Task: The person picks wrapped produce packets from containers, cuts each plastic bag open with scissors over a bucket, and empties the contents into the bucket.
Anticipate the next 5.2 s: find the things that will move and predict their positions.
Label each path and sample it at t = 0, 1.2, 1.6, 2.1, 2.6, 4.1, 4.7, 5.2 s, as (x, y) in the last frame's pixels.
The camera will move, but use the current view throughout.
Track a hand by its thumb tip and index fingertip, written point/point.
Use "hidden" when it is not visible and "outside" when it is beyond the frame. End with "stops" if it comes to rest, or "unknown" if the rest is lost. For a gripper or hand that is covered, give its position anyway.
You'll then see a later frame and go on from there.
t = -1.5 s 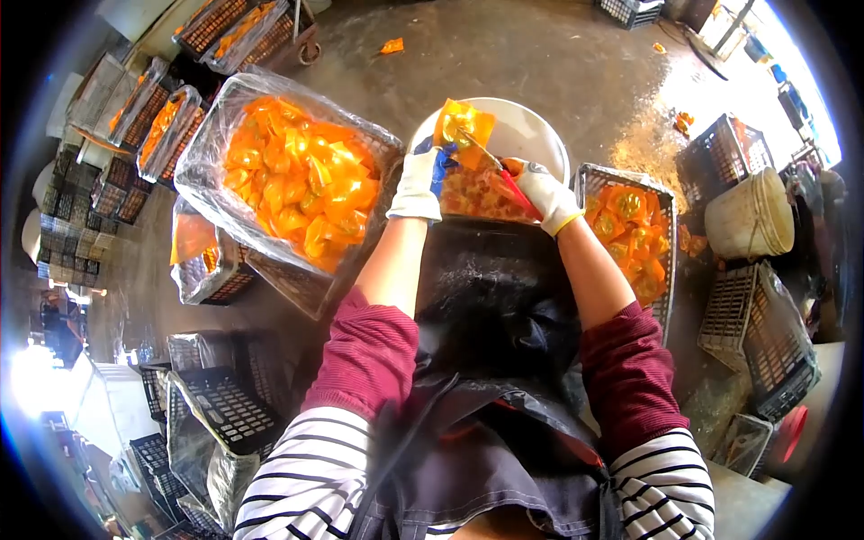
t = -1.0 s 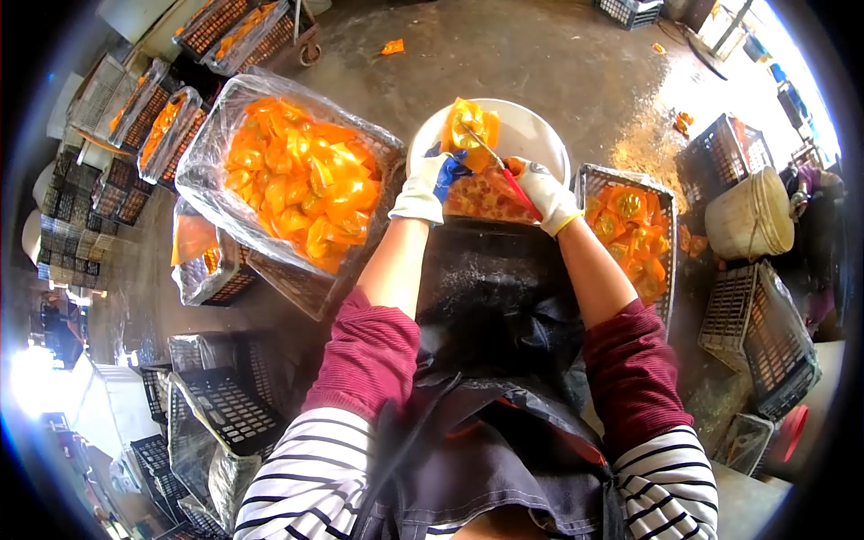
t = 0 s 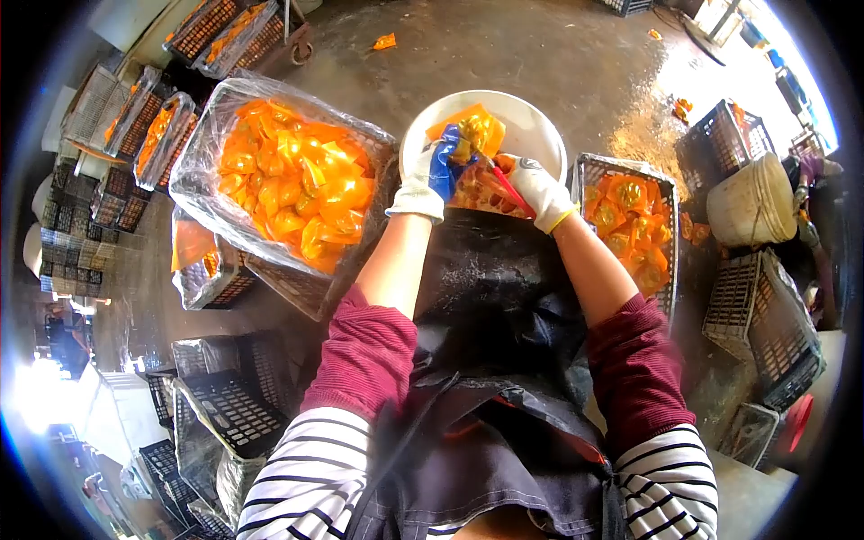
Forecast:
red-handled scissors: (495, 169) (555, 143) (509, 142) (507, 148) (583, 152) (570, 151) (600, 157) (564, 149)
orange plastic packet: (470, 132) (560, 96) (502, 97) (493, 102) (640, 143) hidden hidden hidden
orange plastic packet: hidden hidden hidden hidden hidden hidden (290, 151) (366, 121)
left hand: (451, 129)/(461, 126) (530, 82)/(541, 95) (525, 116)/(514, 114) (499, 121)/(492, 115) (456, 126)/(473, 126) (368, 135)/(368, 124) (311, 160)/(297, 154) (356, 120)/(360, 118)
right hand: (487, 176)/(483, 169) (545, 132)/(537, 126) (509, 143)/(504, 137) (507, 141)/(499, 140) (606, 132)/(579, 124) (579, 128)/(570, 127) (613, 138)/(603, 125) (568, 123)/(554, 118)

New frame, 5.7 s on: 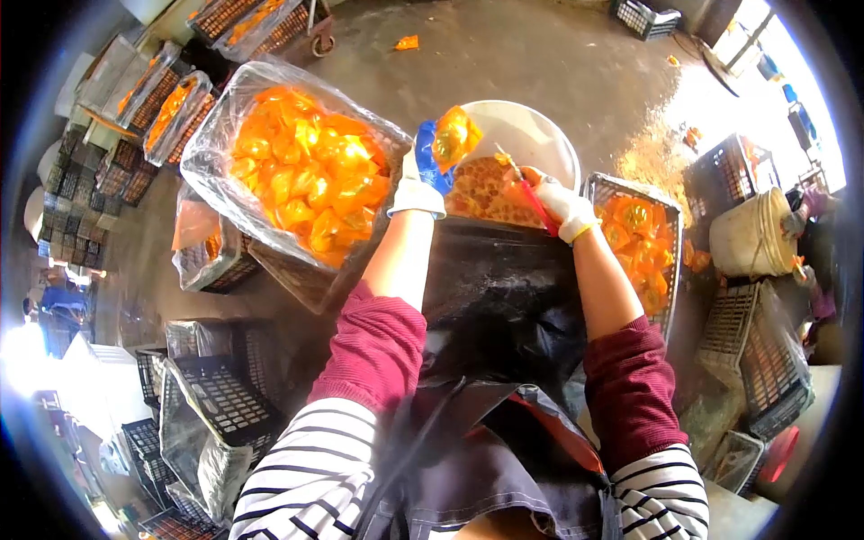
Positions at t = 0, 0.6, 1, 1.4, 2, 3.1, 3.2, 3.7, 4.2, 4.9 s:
red-handled scissors: (522, 181) (511, 184) (513, 175) (559, 168) (637, 279) (619, 285) (621, 285) (626, 291) (633, 293) (641, 295)
orange plastic packet: (455, 136) (463, 139) (470, 134) (522, 125) (650, 226) (628, 244) (624, 245) (627, 253) (637, 259) (631, 251)
left hand: (443, 129)/(445, 123) (436, 124)/(451, 121) (459, 131)/(459, 120) (514, 129)/(514, 115) (637, 223)/(633, 227) (616, 245)/(608, 242) (608, 251)/(604, 241) (614, 249)/(610, 241) (620, 245)/(615, 244) (623, 232)/(615, 243)
right hand: (512, 187)/(508, 180) (499, 191)/(492, 176) (507, 185)/(501, 179) (554, 180)/(552, 171) (629, 273)/(623, 268) (617, 274)/(605, 274) (619, 274)/(608, 275) (623, 283)/(617, 288) (629, 285)/(629, 281) (637, 281)/(616, 290)

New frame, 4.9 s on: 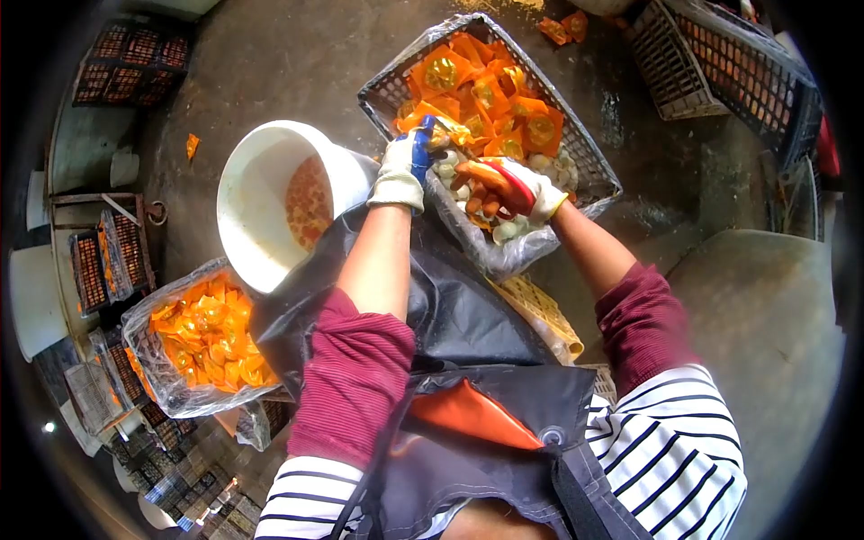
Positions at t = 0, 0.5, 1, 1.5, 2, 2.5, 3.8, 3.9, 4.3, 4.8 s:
red-handled scissors: (494, 167) (499, 170) (492, 164) (544, 129) (544, 117) (520, 127) (256, 249) (258, 252) (261, 249) (257, 243)
orange plastic packet: (444, 131) (447, 137) (438, 117) (394, 150) hidden hidden hidden hidden hidden hidden
orange plastic packet: hidden hidden hidden hidden hidden (216, 339) (210, 268) (208, 268) (214, 257) (211, 255)
left hand: (424, 118)/(437, 129) (433, 124)/(432, 142) (418, 109)/(430, 110) (267, 89)/(288, 74) (182, 365)/(179, 355) (225, 342)/(209, 340) (189, 288)/(195, 265) (188, 292)/(193, 263) (192, 277)/(198, 248) (210, 257)/(207, 243)
right hand: (468, 165)/(463, 190) (475, 172)/(466, 201) (464, 159)/(446, 175) (545, 141)/(554, 135) (546, 123)/(548, 119) (507, 140)/(512, 129) (257, 270)/(260, 248) (259, 274)/(263, 253) (259, 267)/(263, 248) (255, 259)/(258, 241)

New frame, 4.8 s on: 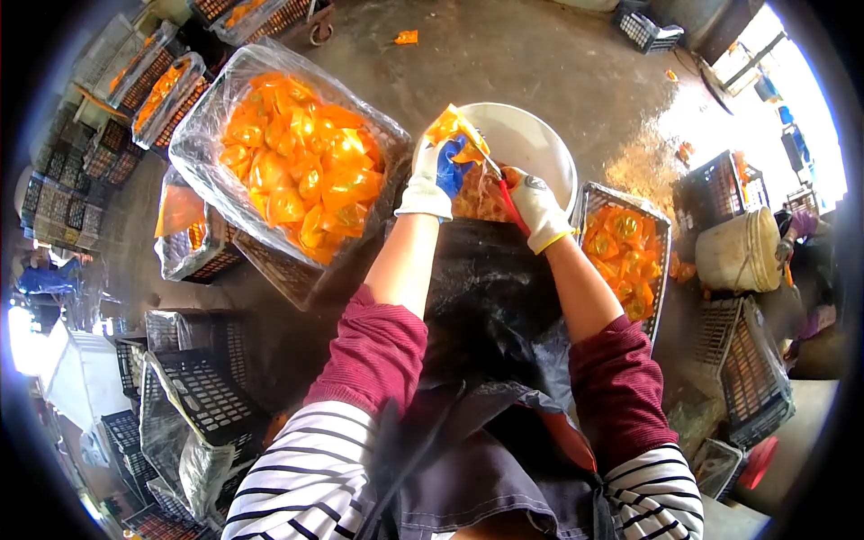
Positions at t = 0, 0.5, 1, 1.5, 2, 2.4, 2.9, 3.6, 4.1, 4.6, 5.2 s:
red-handled scissors: (501, 180) (502, 182) (497, 179) (500, 177) (499, 175) (504, 179) (502, 181) (511, 174) (499, 171) (579, 177) (571, 181)
orange plastic packet: (456, 134) (472, 146) (469, 145) (474, 141) (472, 135) (480, 142) (464, 128) (492, 115) (472, 122) (638, 158) hidden
small round orange yolk: hidden hidden hidden hidden hidden hidden hidden hidden hidden (464, 155) (480, 110)
left hand: (464, 136)/(459, 123) (473, 156)/(468, 150) (464, 142)/(455, 135) (473, 136)/(474, 132) (470, 135)/(475, 137) (479, 151)/(477, 141) (470, 131)/(474, 126) (496, 126)/(512, 127) (488, 139)/(492, 130) (438, 124)/(472, 124) (448, 74)/(485, 74)
right hand: (491, 185)/(495, 177) (488, 186)/(492, 177) (479, 187)/(482, 187) (487, 184)/(487, 179) (489, 178)/(487, 171) (492, 180)/(491, 172) (507, 169)/(494, 169) (519, 155)/(505, 155) (494, 170)/(492, 169) (591, 160)/(571, 152) (578, 162)/(560, 159)

